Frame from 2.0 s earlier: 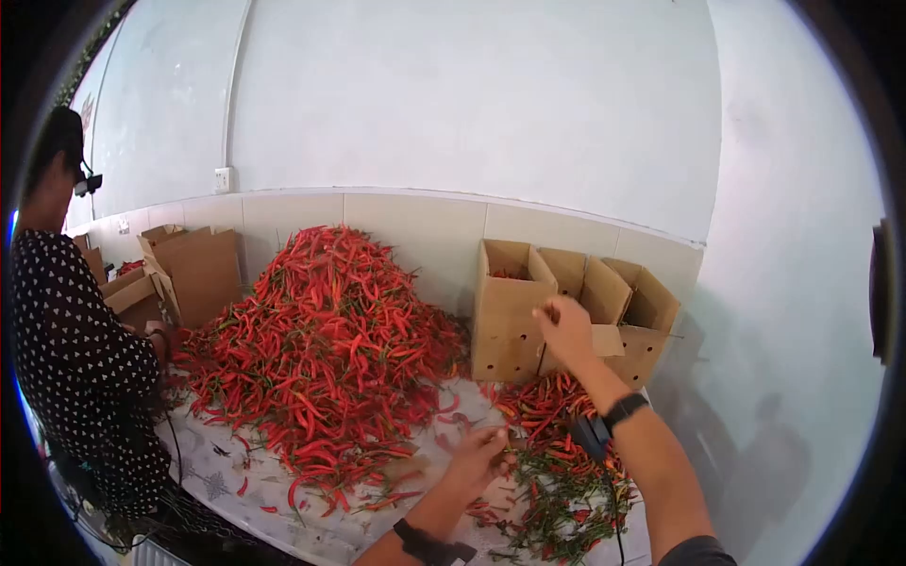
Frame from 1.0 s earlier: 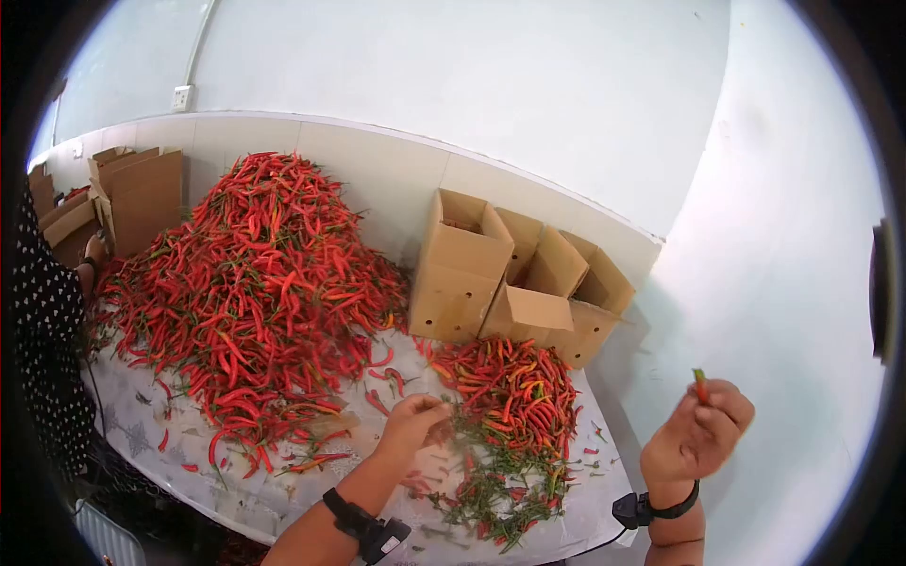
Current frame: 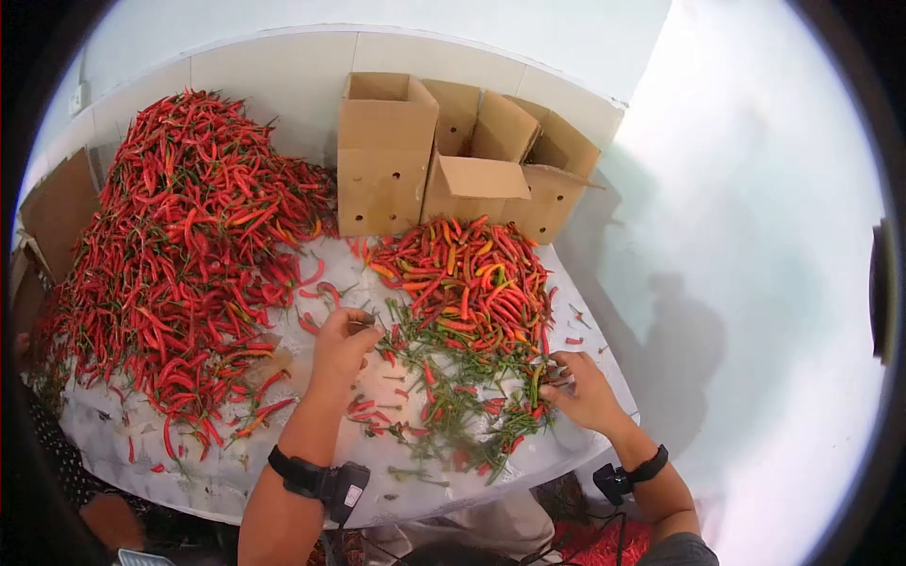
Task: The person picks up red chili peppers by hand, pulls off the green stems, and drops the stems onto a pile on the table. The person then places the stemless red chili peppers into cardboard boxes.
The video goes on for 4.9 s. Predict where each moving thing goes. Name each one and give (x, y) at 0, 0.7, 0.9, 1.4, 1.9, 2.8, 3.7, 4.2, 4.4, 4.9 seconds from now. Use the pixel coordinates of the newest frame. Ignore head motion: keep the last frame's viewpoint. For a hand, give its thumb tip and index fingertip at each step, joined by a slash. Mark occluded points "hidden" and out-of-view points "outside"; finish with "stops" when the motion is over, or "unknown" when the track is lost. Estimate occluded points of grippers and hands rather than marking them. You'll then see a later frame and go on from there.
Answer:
pile of green chili stems: (464, 403) (464, 403) (464, 403) (464, 403) (464, 403) (464, 403) (464, 403) (469, 423) (488, 426) (476, 393)
slim red chili pepper: hidden (543, 375) (528, 377) (471, 363) (467, 368) hidden (299, 498) hidden hidden hidden
left hand: (379, 327)/(369, 321) (422, 379)/(432, 358) (422, 391)/(432, 376) (456, 383)/(449, 370) (449, 384)/(446, 372) (466, 419)/(460, 409) (297, 515)/(278, 503) outside (346, 563)/(311, 524) (414, 365)/(396, 318)
right hand: (550, 386)/(554, 359) (550, 362)/(546, 356) (539, 363)/(535, 358) (489, 366)/(482, 350) (469, 374)/(472, 362) (503, 345)/(494, 340) (489, 355)/(486, 343) (456, 433)/(446, 419) (507, 429)/(500, 402) (475, 446)/(490, 376)

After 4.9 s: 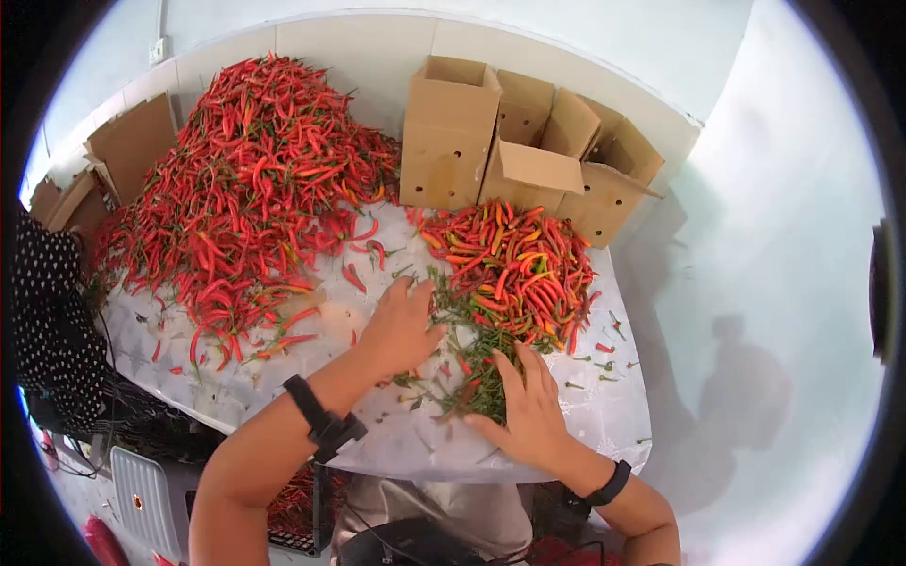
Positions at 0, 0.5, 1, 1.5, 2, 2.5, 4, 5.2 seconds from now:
pile of green chili stems: (488, 371) (539, 398) (524, 398) (537, 402) (544, 406) (541, 406) (588, 457) hidden
yellow-green chili pepper: (532, 389) (532, 389) (532, 389) (532, 389) (612, 385) (622, 382) hidden hidden
left hand: (436, 329)/(428, 281) (524, 387)/(519, 368) (493, 355)/(505, 329) (403, 367)/(416, 335) (497, 425)/(513, 404) (432, 435)/(444, 396) (390, 410)/(388, 396) (439, 436)/(440, 408)
right hand: (471, 420)/(502, 354) (545, 400)/(556, 371) (545, 364)/(539, 344) (595, 402)/(599, 390) (613, 400)/(618, 383) (616, 400)/(622, 385) (573, 446)/(579, 429) (603, 375)/(604, 369)

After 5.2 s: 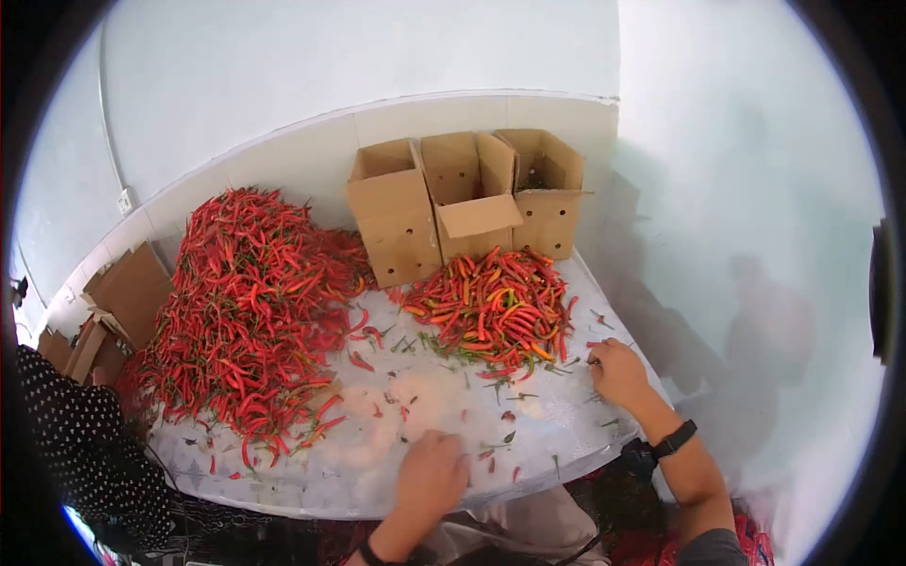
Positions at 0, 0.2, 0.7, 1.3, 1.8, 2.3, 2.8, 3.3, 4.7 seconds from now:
orange-red chili pepper: hidden hidden (561, 410) (451, 376) (463, 367) (458, 340) (439, 347) hidden hidden
left hand: (465, 465)/(458, 442) (553, 439)/(545, 411) (552, 424)/(560, 415) (452, 383)/(453, 375) (455, 369)/(460, 365) (457, 343)/(453, 342) (444, 349)/(437, 341) (410, 315)/(388, 303) (289, 303)/(258, 281)
right hand: (596, 367)/(595, 362) (613, 378)/(618, 369) (575, 399)/(575, 390) (456, 374)/(460, 371) (478, 351)/(472, 360) (494, 452)/(489, 455) (535, 455)/(526, 460) (580, 371)/(541, 388) (441, 419)/(432, 422)

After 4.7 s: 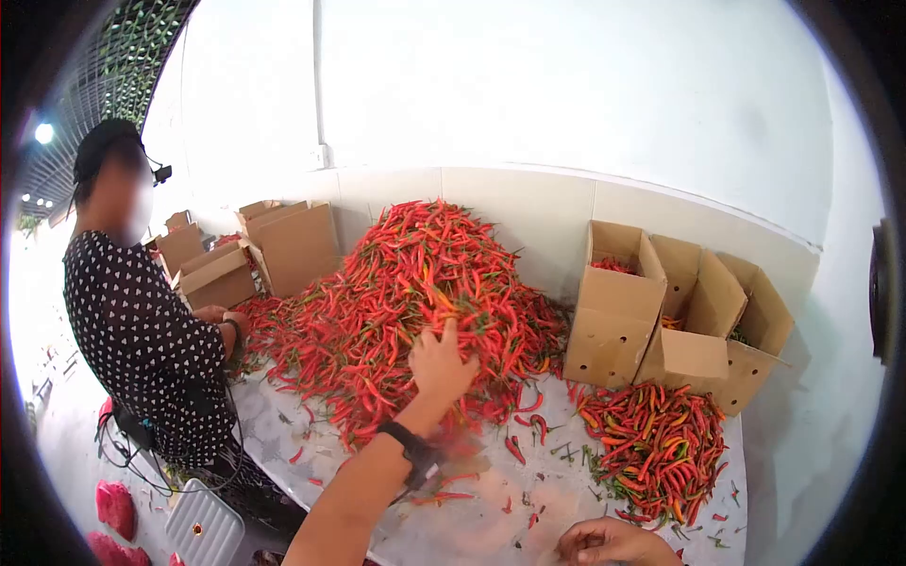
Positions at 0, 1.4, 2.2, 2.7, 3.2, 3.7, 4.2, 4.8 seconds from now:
bunch of mixed chili peppers: (456, 323) (500, 394) (496, 418) (512, 425) (535, 454) (502, 455) (522, 460) (510, 457)
left hand: (473, 357)/(450, 319) (518, 416)/(506, 387) (537, 320)/(509, 297) (540, 353)/(515, 335) (563, 416)/(540, 380) (415, 409)/(400, 388) (505, 461)/(490, 435) (464, 392)/(434, 373)
right hand: (579, 557)/(564, 550) (566, 559)/(552, 552) (568, 565)/(556, 557) outside/(553, 556) (566, 560)/(559, 555) (594, 513)/(601, 490) (567, 525)/(584, 484) (562, 524)/(580, 478)

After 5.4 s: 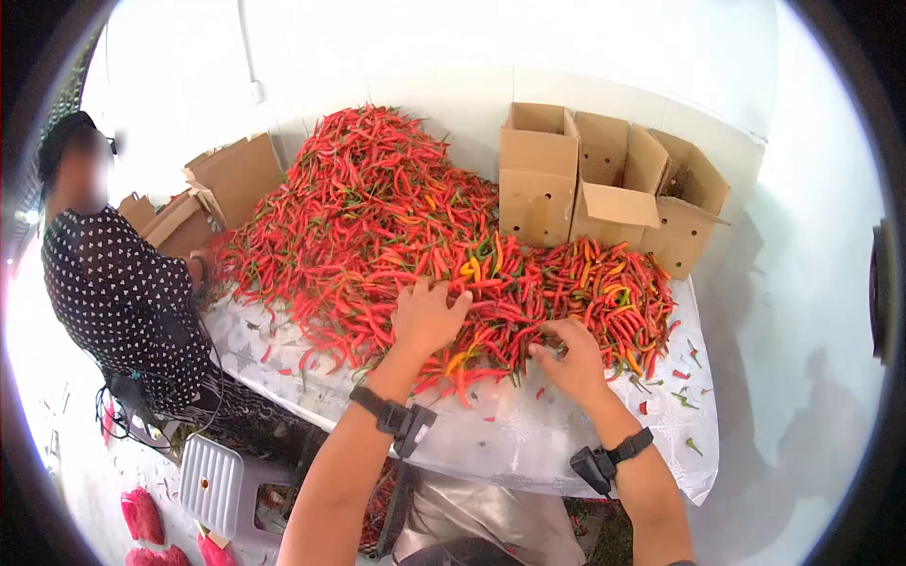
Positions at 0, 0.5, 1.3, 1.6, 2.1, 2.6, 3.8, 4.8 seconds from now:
red chili pepper: hidden hidden hidden hidden hidden (544, 341) (524, 385) hidden
left hand: (465, 295)/(444, 286) (407, 300)/(386, 280) (421, 325)/(410, 310) (405, 330)/(399, 308) (413, 333)/(403, 309) (534, 338)/(530, 340) (544, 357)/(547, 368) (495, 324)/(503, 330)
right hand: (534, 351)/(544, 326) (508, 322)/(510, 289) (524, 336)/(521, 320) (542, 333)/(544, 322) (490, 344)/(493, 329) (546, 356)/(555, 342) (549, 353)/(556, 354) (535, 343)/(530, 325)

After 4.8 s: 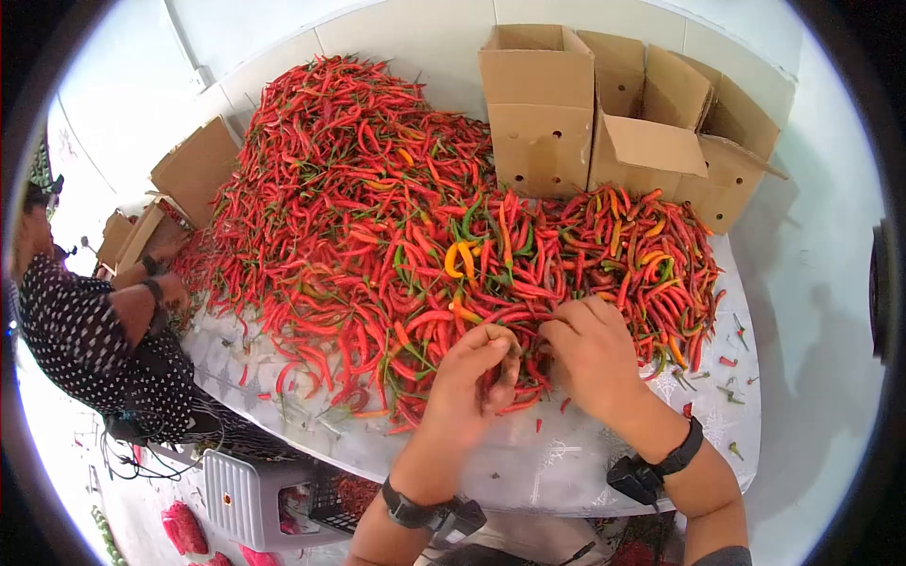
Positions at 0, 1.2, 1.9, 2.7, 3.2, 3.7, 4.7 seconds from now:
red chili pepper: hidden (522, 409) (509, 361) hidden hidden hidden hidden
red chili pepper: hidden hidden hidden (543, 402) (531, 423) (499, 417) hidden
left hand: (499, 338)/(511, 343) (545, 370)/(552, 364) (524, 351)/(520, 346) (557, 384)/(542, 368) (562, 387)/(553, 382) (535, 359)/(533, 357) (509, 335)/(515, 332)
right hand: (556, 349)/(549, 326) (574, 360)/(571, 358) (563, 336)/(566, 322) (549, 375)/(561, 365) (563, 357)/(560, 368) (579, 344)/(583, 361) (519, 396)/(525, 382)

